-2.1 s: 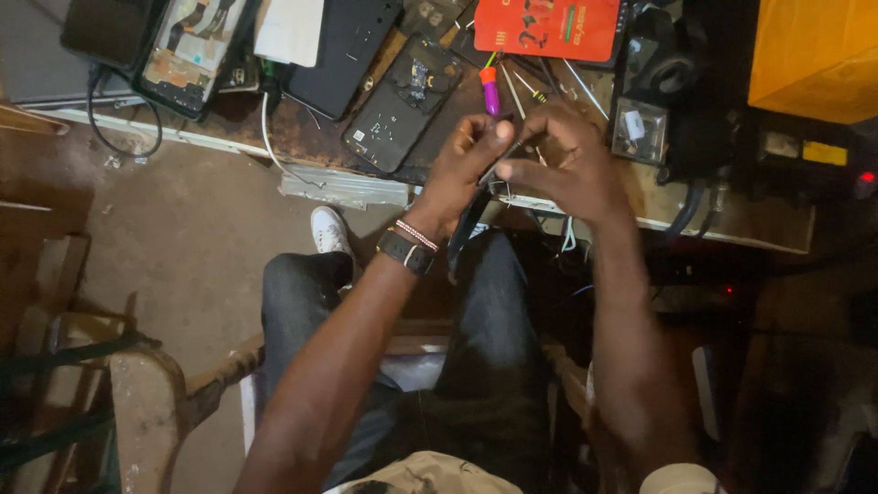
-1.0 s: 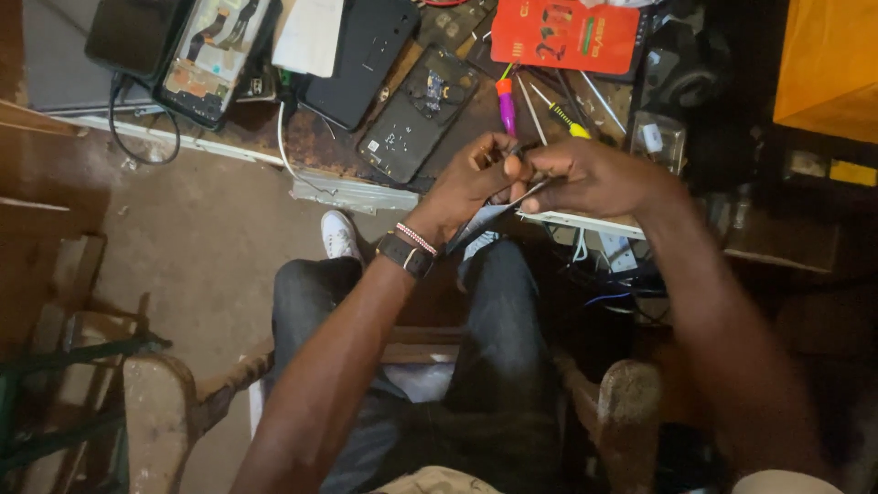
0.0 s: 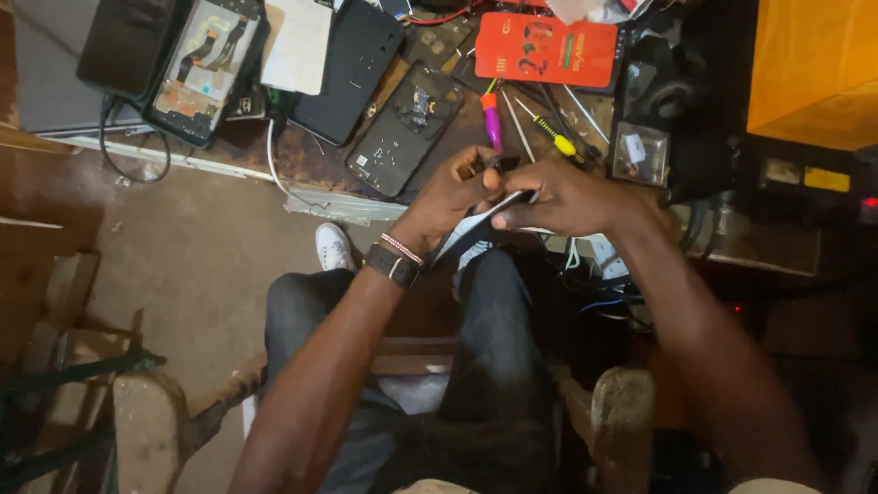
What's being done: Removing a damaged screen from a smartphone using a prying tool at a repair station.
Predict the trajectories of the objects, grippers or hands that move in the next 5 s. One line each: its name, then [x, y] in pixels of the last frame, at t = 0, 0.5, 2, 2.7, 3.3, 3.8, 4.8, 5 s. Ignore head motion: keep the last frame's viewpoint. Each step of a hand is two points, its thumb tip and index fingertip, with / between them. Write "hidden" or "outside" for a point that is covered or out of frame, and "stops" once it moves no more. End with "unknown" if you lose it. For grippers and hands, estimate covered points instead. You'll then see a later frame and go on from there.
opened smartphone with peeling screen: [480, 220] [480, 219] [468, 223] [476, 227] [474, 230] [479, 232] [473, 241] [474, 239]
right hand: [491, 225]/[491, 219] [501, 227]/[482, 215] [493, 198]/[507, 154] [485, 242]/[471, 218] [494, 241]/[478, 235] [502, 253]/[471, 235] [500, 281]/[449, 246] [501, 270]/[456, 245]

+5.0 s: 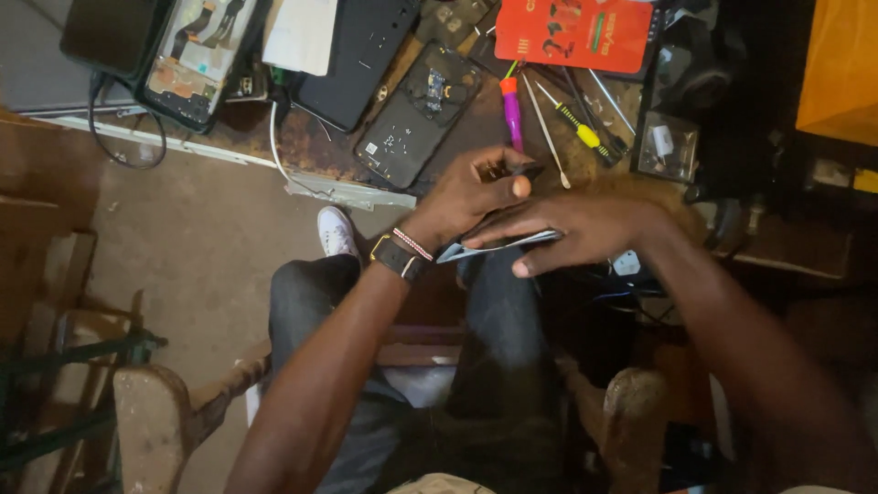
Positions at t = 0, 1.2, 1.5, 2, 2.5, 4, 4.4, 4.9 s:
opened smartphone with peeling screen: [491, 239] [468, 255] [465, 262] [465, 254] [462, 250] [548, 180] [555, 190] [560, 188]
left hand: [528, 183]/[531, 162] [514, 216]/[525, 170] [523, 216]/[531, 169] [529, 193]/[532, 167] [527, 193]/[531, 168] [531, 178]/[527, 142] [527, 185]/[517, 140] [506, 179]/[520, 150]
right hand: [521, 274]/[472, 245] [495, 330]/[467, 282] [505, 337]/[479, 283] [467, 292]/[452, 263] [461, 288]/[453, 272] [544, 216]/[553, 173] [591, 203]/[559, 181] [600, 203]/[558, 184]

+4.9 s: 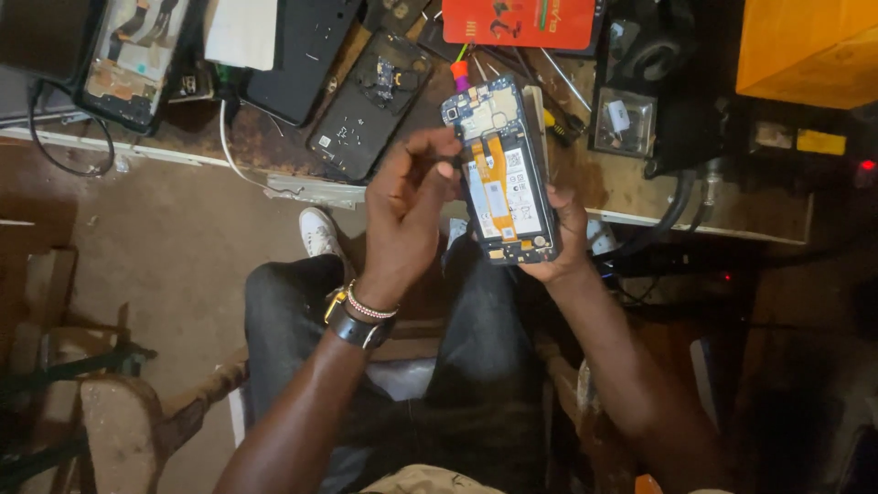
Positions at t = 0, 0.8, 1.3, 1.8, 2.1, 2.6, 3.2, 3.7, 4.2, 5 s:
opened smartphone with peeling screen: [502, 172] [499, 172] [499, 173] [502, 175] [502, 174] [506, 165] [490, 174] [462, 168] [418, 154] [366, 142]
purple screwdriver with orange cap: [462, 81] [462, 81] [462, 81] [462, 81] [462, 81] [462, 81] [462, 81] [462, 81] [462, 81] [471, 97]
left hand: [446, 165]/[456, 135] [500, 201]/[476, 134] [522, 217]/[481, 179] [508, 226]/[488, 136] [492, 219]/[493, 202] [476, 268]/[420, 219] [500, 236]/[433, 183] [499, 204]/[476, 156] [432, 161]/[441, 133] [376, 166]/[387, 138]
right hand: [545, 184]/[503, 168] [544, 185]/[505, 164] [542, 189]/[526, 188] [548, 201]/[518, 190] [542, 196]/[503, 163] [558, 171]/[505, 149] [533, 201]/[513, 203] [466, 240]/[484, 164] [537, 170]/[537, 146] [460, 153]/[471, 115]

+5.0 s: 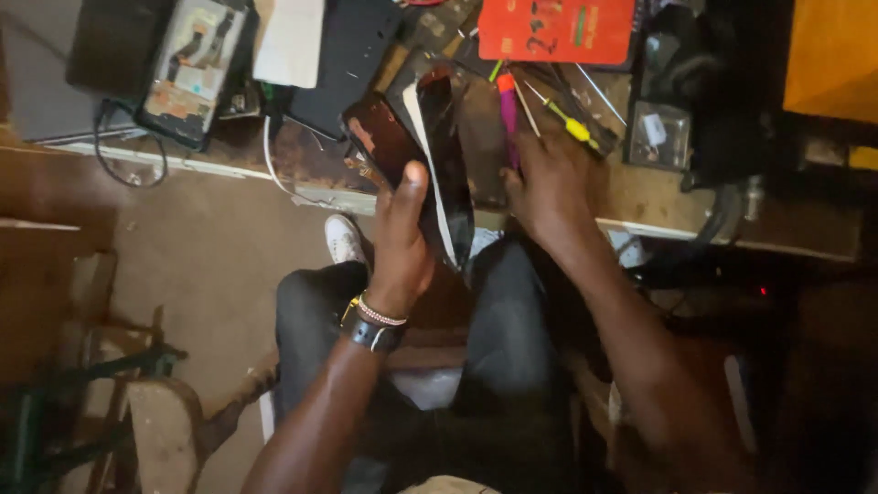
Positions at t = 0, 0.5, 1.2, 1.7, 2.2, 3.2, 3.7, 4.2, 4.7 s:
opened smartphone with peeling screen: [412, 158] [453, 126] [462, 123] [457, 138] [460, 150] [477, 158] [447, 155] [447, 156] [452, 168]
purple screwdriver with orange cap: [509, 113] [561, 87] [568, 95] stops
metal prying spudger: [527, 110] [527, 110] [527, 110] [555, 147] [554, 149] [554, 149] [548, 139] [567, 172] [594, 184]
left hand: [421, 182]/[430, 154] [473, 132]/[481, 108] [507, 134]/[493, 109] [498, 160]/[475, 123] [508, 170]/[473, 134] [525, 189]/[495, 148] [492, 164]/[464, 135] [502, 172]/[469, 138] [511, 182]/[464, 141]
right hand: [496, 166]/[509, 129] [578, 131]/[575, 111] [541, 163]/[552, 126] [574, 210]/[579, 188] [506, 210]/[520, 192] [525, 238]/[530, 202] [558, 176]/[561, 158] [587, 215]/[588, 194] [611, 235]/[614, 214]

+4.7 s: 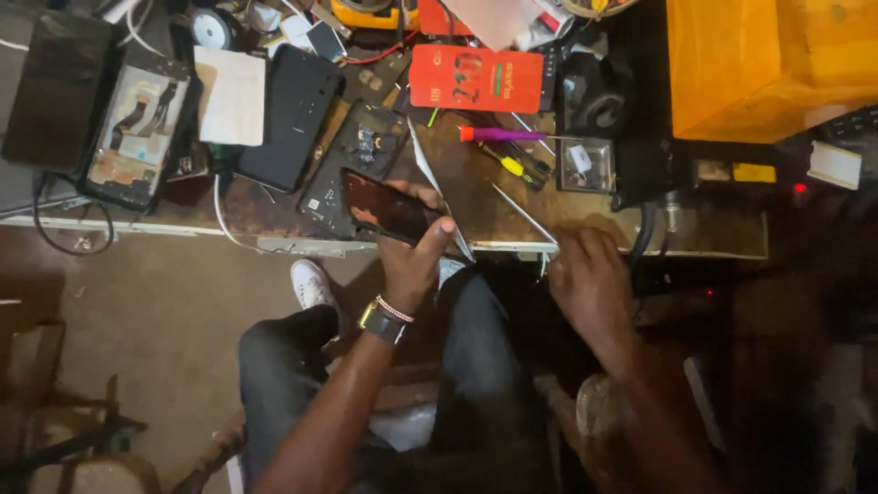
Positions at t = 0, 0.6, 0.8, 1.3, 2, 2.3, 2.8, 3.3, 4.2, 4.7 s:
opened smartphone with peeling screen: [398, 210] [406, 214] [410, 211] [424, 220] [392, 205] [390, 202] [390, 202] [390, 199] [398, 205] [424, 216]
metal prying spudger: [525, 215] [548, 270] [537, 278] [508, 277] [522, 289] [525, 288] [523, 281] [546, 278] [530, 287] [519, 288]
left hand: [454, 218]/[407, 184] [474, 218]/[428, 188] [473, 225]/[426, 186] [488, 225]/[426, 187] [455, 206]/[404, 175] [454, 209]/[400, 173] [453, 208]/[401, 171] [453, 208]/[402, 172] [462, 230]/[428, 201] [491, 237]/[434, 193]
right hand: [555, 257]/[554, 238] [619, 295]/[606, 281] [558, 308]/[555, 295] [495, 283]/[495, 265] [508, 285]/[496, 270] [503, 284]/[495, 270] [505, 277]/[489, 268] [547, 282]/[520, 268] [511, 286]/[501, 268] [504, 291]/[499, 272]

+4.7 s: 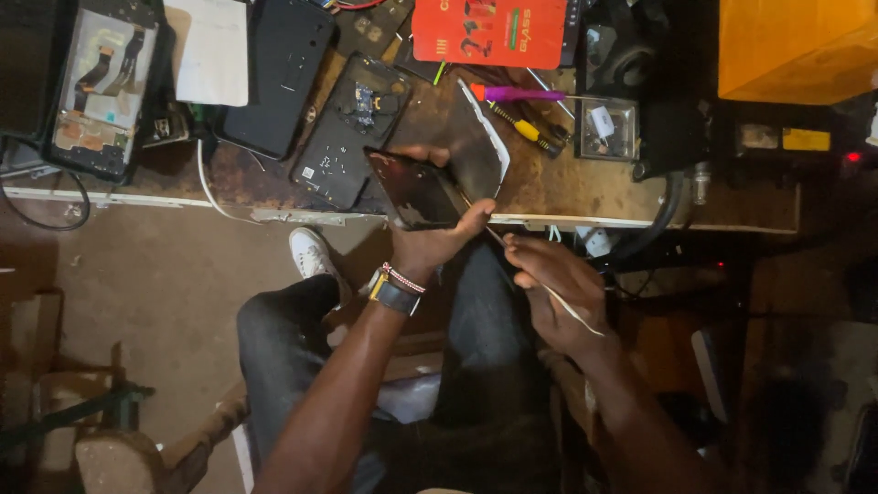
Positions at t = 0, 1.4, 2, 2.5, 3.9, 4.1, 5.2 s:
opened smartphone with peeling screen: [425, 187] [434, 193] [434, 190] [420, 188] [407, 190] [422, 200] [442, 223]
metal prying spudger: [539, 279] [511, 270] [556, 236] [540, 271] [604, 278] [598, 279] [573, 261]
left hand: [499, 211]/[436, 161] [490, 207]/[436, 161] [486, 210]/[434, 164] [478, 199]/[428, 157] [359, 198]/[486, 146] [384, 199]/[506, 160] [416, 203]/[483, 183]
right hand: [513, 271]/[509, 251] [495, 259]/[483, 237] [518, 230]/[505, 226] [510, 256]/[499, 238] [584, 277]/[544, 264] [576, 279]/[535, 268] [529, 270]/[504, 285]

